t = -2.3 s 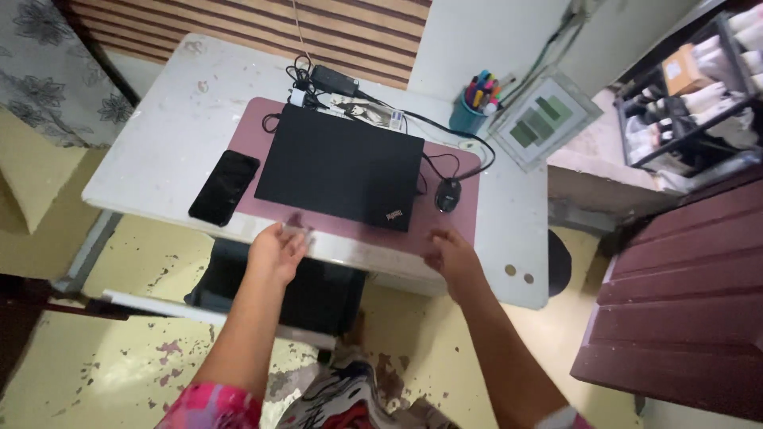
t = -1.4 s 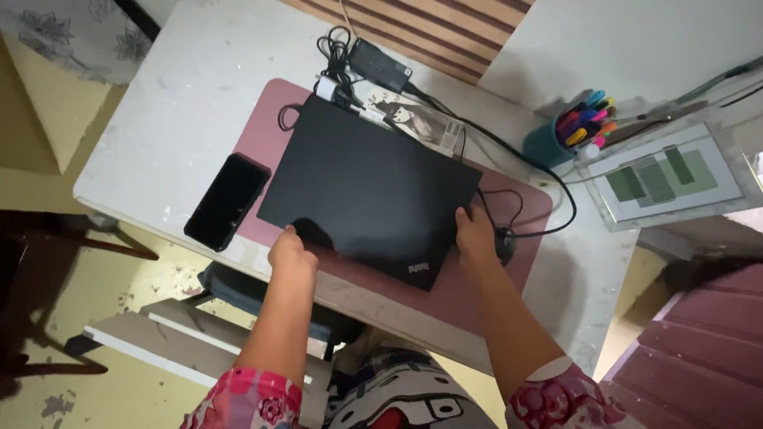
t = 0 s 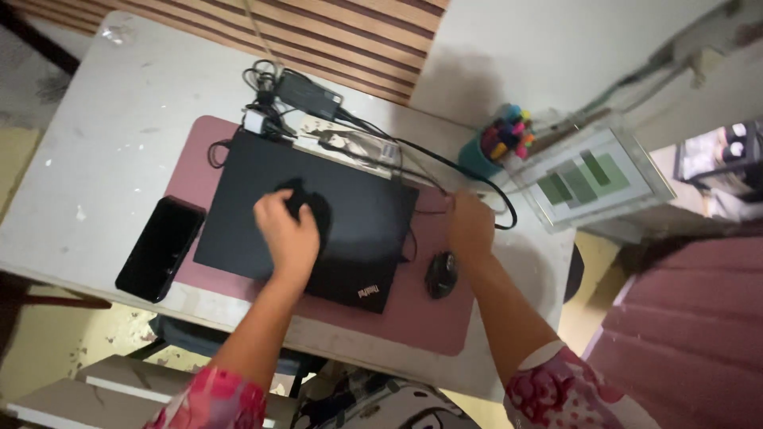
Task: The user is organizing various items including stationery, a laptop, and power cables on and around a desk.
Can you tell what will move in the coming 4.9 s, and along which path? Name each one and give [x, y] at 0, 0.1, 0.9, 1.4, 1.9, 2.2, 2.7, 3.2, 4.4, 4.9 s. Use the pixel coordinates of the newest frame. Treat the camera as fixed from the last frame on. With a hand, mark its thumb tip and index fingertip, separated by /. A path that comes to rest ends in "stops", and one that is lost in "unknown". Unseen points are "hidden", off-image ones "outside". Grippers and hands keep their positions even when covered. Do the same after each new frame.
black power adapter brick with thin cable: [308, 94] [308, 94] [308, 94] [308, 94] [308, 94] [308, 94] [306, 104] [275, 220] [293, 291] [275, 298]
black power cord with white plug: [459, 170] [447, 163] [402, 144] [402, 144] [409, 144] [418, 162] [394, 142] [310, 221] [358, 377] outside
left hand: [301, 208]/[283, 195] [300, 188]/[284, 175] [238, 147]/[238, 151] [238, 145]/[240, 149] [183, 136]/[189, 135] [161, 134]/[171, 136] [197, 197]/[205, 196] [275, 209]/[230, 169] [306, 330]/[278, 310] [274, 309]/[281, 303]
right hand: [450, 200]/[454, 199] [439, 184]/[446, 187] [358, 174]/[353, 158] [354, 178]/[349, 161] [371, 131]/[374, 117] [355, 126]/[365, 125] [327, 112]/[335, 114] [297, 222]/[307, 220] [355, 321]/[355, 287] [310, 324]/[300, 321]

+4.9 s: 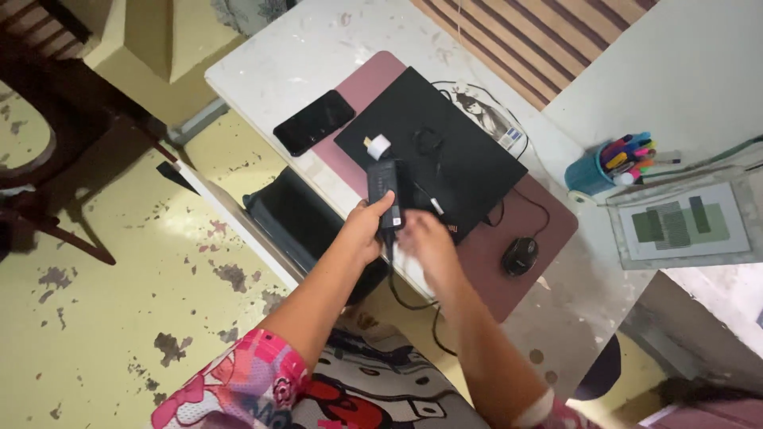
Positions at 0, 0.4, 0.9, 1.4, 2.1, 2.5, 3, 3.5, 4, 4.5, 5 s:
black power adapter brick with thin cable: [384, 194] [391, 182] [418, 184] [363, 145] [405, 158] [390, 175] [405, 191] [383, 234] [353, 271] [318, 260] [251, 283]
black power cord with white plug: [429, 305] [454, 263] [475, 310] [457, 311] [441, 308] [448, 298] [514, 291] [495, 315] [452, 309] stops
left hand: [392, 191]/[391, 197] [401, 180]/[402, 186] [420, 173]/[421, 182] [405, 137]/[402, 148] [405, 138]/[411, 161] [387, 156]/[388, 173] [407, 184]/[408, 191] [404, 204]/[404, 223] [366, 218]/[364, 223] [297, 197]/[326, 191] [221, 222]/[252, 239]
right hand: [411, 218]/[400, 215] [411, 217]/[410, 224] [429, 212]/[429, 222] [413, 232]/[420, 243] [442, 197]/[458, 172] [464, 194]/[468, 195] [562, 196]/[565, 193] [528, 217]/[535, 224] [490, 209]/[514, 185] [356, 244]/[352, 249] [394, 284]/[379, 285]

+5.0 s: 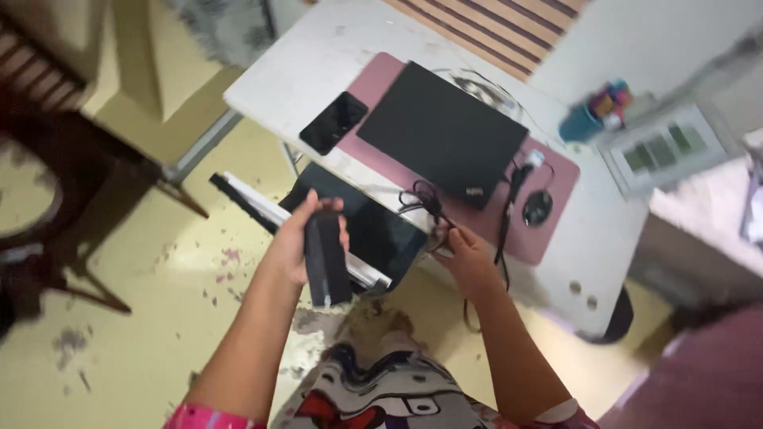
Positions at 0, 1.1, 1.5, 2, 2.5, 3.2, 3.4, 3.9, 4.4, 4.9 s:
black power adapter brick with thin cable: [325, 257] [401, 382] [412, 367] [406, 356] [391, 359] [394, 357] [390, 358] [393, 360] [403, 359] [398, 335]
white desk drawer: hidden [484, 288] [484, 288] hidden hidden [475, 322] stops
left hand: [310, 191]/[336, 203] [441, 325]/[450, 356] [449, 331]/[448, 330] [419, 317]/[419, 315] [402, 319]/[403, 313] [413, 320]/[417, 314] [412, 324]/[416, 320] [417, 326]/[418, 322] [432, 334]/[430, 314] [421, 307]/[425, 294]
right hand: [452, 231]/[439, 236] [466, 365]/[464, 334] [512, 340]/[505, 328] [496, 303]/[489, 298] [473, 304]/[467, 299] [476, 331]/[469, 329] [476, 330]/[472, 327] [458, 348]/[465, 336] [486, 352]/[485, 349] [487, 359]/[487, 358]

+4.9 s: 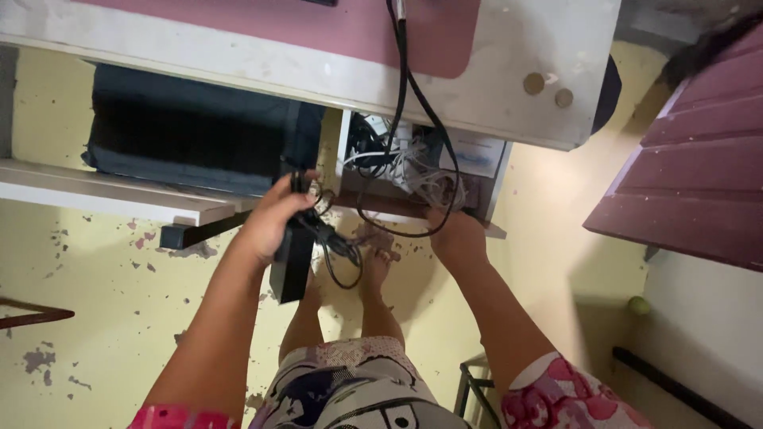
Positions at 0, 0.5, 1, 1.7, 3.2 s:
black power adapter brick with thin cable: [293, 254] [310, 244] [304, 237] [301, 239] [325, 321]
white charger with white cable: [417, 170] [415, 165] [386, 198] [403, 148] [575, 29]
left hand: [309, 202]/[316, 178] [335, 187]/[341, 168] [330, 182]/[326, 158] [332, 186]/[324, 166] [329, 245]/[367, 225]
right hand: [436, 224]/[436, 221] [429, 175]/[430, 164] [390, 136]/[380, 124] [419, 179]/[422, 146] [610, 13]/[599, 21]

